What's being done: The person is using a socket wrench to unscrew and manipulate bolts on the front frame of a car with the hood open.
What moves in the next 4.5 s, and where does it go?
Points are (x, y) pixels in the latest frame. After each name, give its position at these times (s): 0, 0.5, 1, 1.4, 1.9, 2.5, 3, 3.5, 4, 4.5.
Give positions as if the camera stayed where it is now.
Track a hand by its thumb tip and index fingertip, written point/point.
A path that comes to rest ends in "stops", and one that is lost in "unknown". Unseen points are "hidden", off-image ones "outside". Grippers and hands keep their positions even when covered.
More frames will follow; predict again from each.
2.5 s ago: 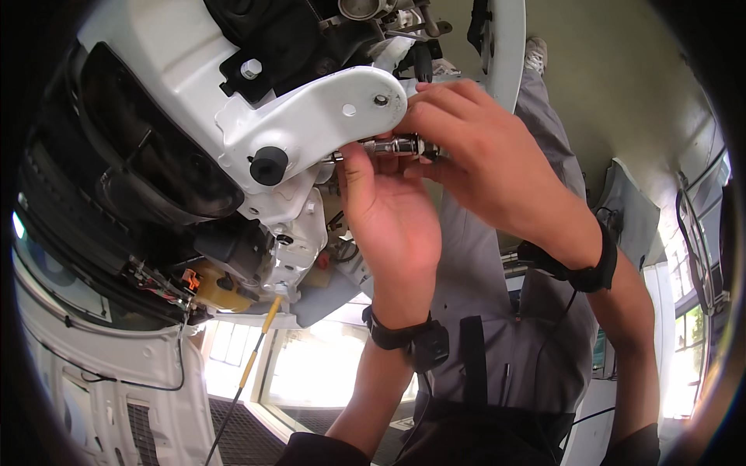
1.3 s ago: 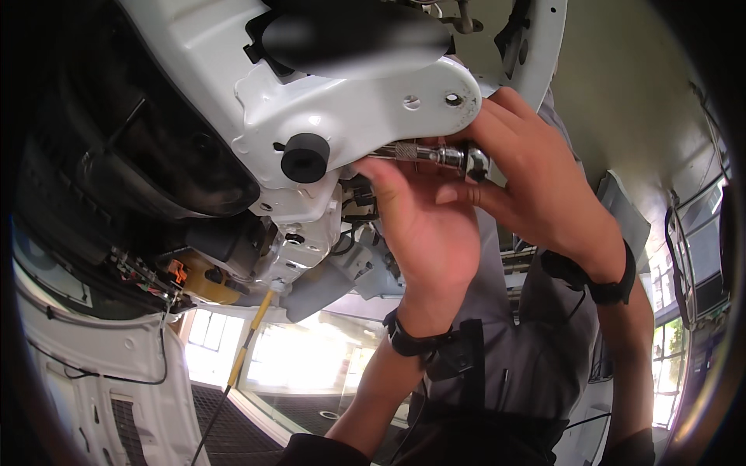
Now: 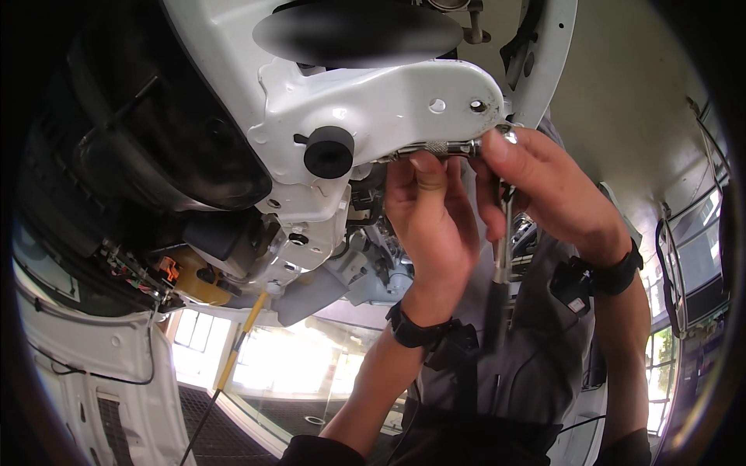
chrome ratchet socket wrench: (490, 151) (509, 177) (517, 175) (480, 157) (480, 152) (478, 164) (469, 164) (463, 158) (459, 153) (458, 152)
left hand: (420, 158)/(436, 135) (354, 162)/(390, 120) (411, 171)/(435, 134) (384, 153)/(417, 125) (393, 151)/(421, 127) (400, 158)/(419, 121) (393, 150)/(432, 123) (388, 159)/(419, 123) (381, 155)/(417, 119) (383, 152)/(424, 115)
right hand: (493, 141)/(471, 178) (494, 196)/(513, 181) (489, 206)/(505, 170) (465, 187)/(468, 155) (466, 182)/(460, 142) (450, 198)/(463, 120) (455, 201)/(455, 127) (461, 171)/(466, 119) (452, 204)/(443, 159) (455, 192)/(457, 159)

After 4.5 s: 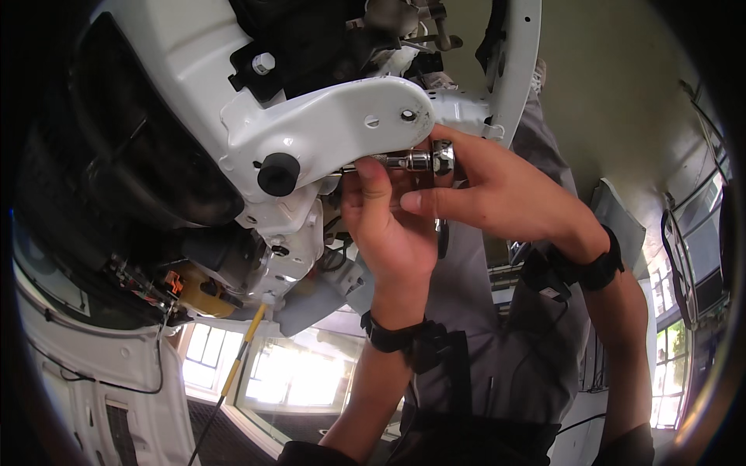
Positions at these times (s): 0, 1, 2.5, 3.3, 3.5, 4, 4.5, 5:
chrome ratchet socket wrench: (427, 160) (429, 170) (439, 158) (440, 155) (437, 159) (436, 159) (437, 151) (442, 160)
left hand: (350, 166)/(392, 127) (352, 173)/(391, 135) (370, 163)/(389, 132) (345, 162)/(388, 123) (348, 170)/(385, 130) (346, 170)/(390, 132) (355, 162)/(395, 128) (348, 172)/(391, 133)
right hand: (428, 198)/(431, 166) (439, 196)/(438, 125) (451, 169)/(431, 101) (426, 195)/(416, 129) (439, 175)/(434, 106) (439, 175)/(439, 115) (444, 179)/(439, 125) (440, 192)/(431, 122)

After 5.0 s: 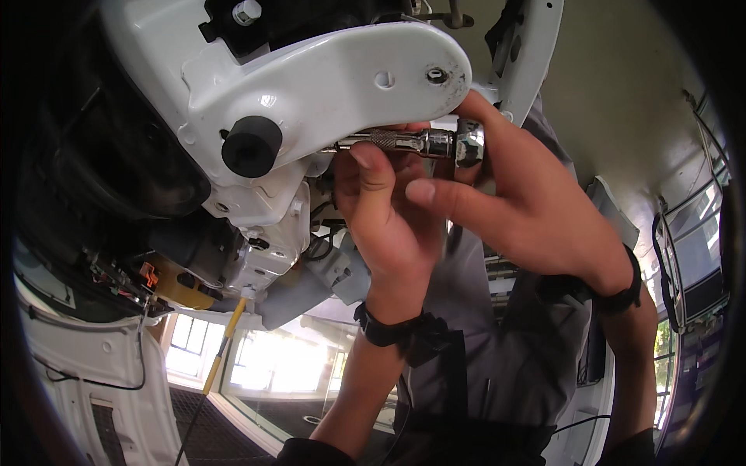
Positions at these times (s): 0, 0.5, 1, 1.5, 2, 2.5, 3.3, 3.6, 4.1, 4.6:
chrome ratchet socket wrench: (450, 143) (453, 146) (462, 152) (469, 151) (485, 134) (480, 145) (488, 138) (497, 152) (484, 138) (485, 127)
left hand: (338, 153)/(391, 108) (337, 151)/(385, 109) (382, 143)/(383, 109) (370, 142)/(395, 109) (417, 131)/(419, 114) (407, 147)/(414, 130) (417, 141)/(414, 126) (417, 128)/(432, 122) (402, 126)/(407, 100) (387, 124)/(409, 96)
right hand: (445, 181)/(439, 99) (445, 196)/(433, 113) (449, 178)/(437, 104) (447, 173)/(450, 106) (468, 155)/(468, 108) (468, 151)/(467, 123) (467, 170)/(468, 121) (484, 157)/(485, 86) (466, 169)/(465, 106) (467, 177)/(455, 124)

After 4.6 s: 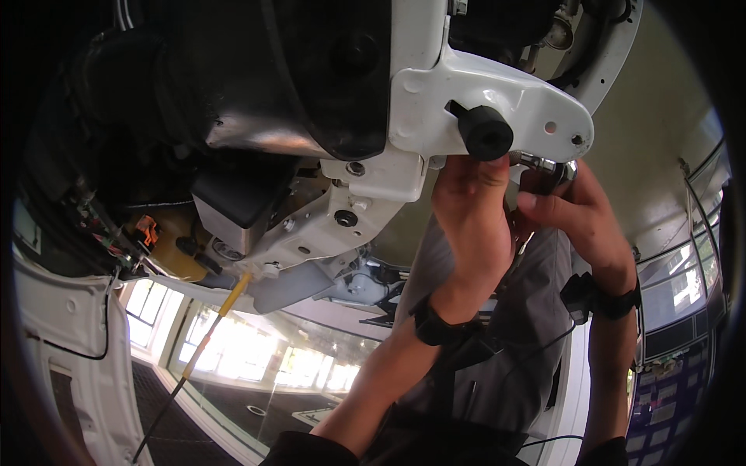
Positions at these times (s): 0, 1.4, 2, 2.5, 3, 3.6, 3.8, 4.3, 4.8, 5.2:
chrome ratchet socket wrench: (550, 171) (539, 177) (541, 174) (541, 179) (546, 176) (546, 179) (542, 189) (543, 176) (543, 192) (550, 206)
left hand: (490, 146)/(497, 127) (476, 154)/(480, 128) (485, 157)/(487, 135) (491, 159)/(495, 134) (486, 157)/(485, 134) (496, 159)/(499, 142) (493, 158)/(496, 139) (462, 157)/(499, 139) (430, 149)/(486, 125) (462, 166)/(490, 144)
right hand: (527, 204)/(517, 159) (517, 197)/(522, 138) (517, 206)/(519, 145) (521, 215)/(514, 159) (523, 208)/(509, 162) (526, 203)/(514, 154) (518, 198)/(520, 147) (522, 199)/(510, 154) (523, 211)/(538, 198) (533, 225)/(551, 212)

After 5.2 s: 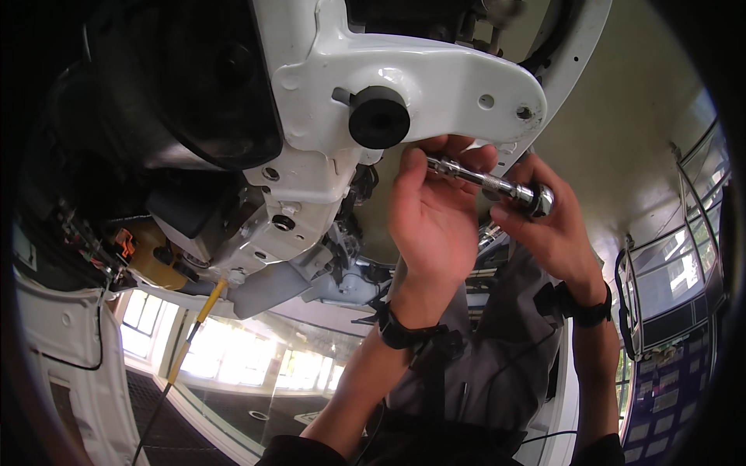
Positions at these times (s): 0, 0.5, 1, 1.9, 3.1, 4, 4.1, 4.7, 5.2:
chrome ratchet socket wrench: (516, 193) (551, 246) (581, 383) (654, 347) hidden hidden (638, 251) hidden hidden
small metal bolt: (424, 157) (469, 230) (510, 384) hidden hidden hidden hidden hidden hidden
left hand: (411, 157)/(440, 131) (448, 248)/(485, 216) (508, 393)/(518, 376) (180, 281)/(175, 262) (147, 220)/(151, 216) (380, 218)/(403, 197) (403, 223)/(421, 208) (473, 151)/(491, 151) unknown
right hand: (501, 216)/(522, 200) (529, 272)/(554, 257) (566, 393)/(588, 388) (639, 353)/(652, 353) unknown

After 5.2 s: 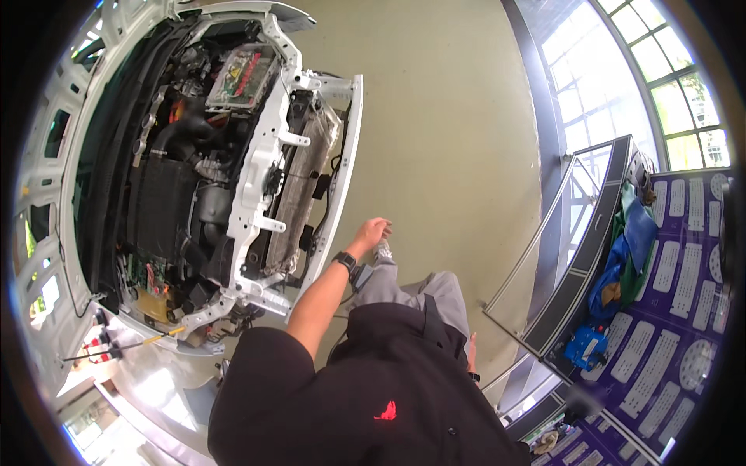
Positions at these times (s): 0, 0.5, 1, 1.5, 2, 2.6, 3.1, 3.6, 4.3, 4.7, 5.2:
chrome ratchet socket wrench: hidden hidden (510, 179) hidden hidden (322, 57) (291, 78) (282, 83) (284, 94) (281, 87) (284, 83)
left hand: (383, 232)/(389, 235) (318, 281)/(330, 289) (379, 227)/(385, 235) (356, 188)/(361, 189) (384, 215)/(387, 216) (419, 179)/(418, 179) (471, 177)/(468, 179) (457, 181)/(455, 183) (442, 188)/(440, 190) (442, 193)/(439, 193) (432, 187)/(428, 188)
right hand: (457, 338)/(457, 346) (487, 275)/(488, 285) (513, 166)/(514, 183) (507, 139)/(503, 151) (445, 87)/(458, 93) (320, 60)/(315, 62) (291, 81)/(287, 82) (283, 90)/(287, 87) (283, 93)/(292, 88) (285, 86)/(292, 82) (288, 86)/(294, 81)

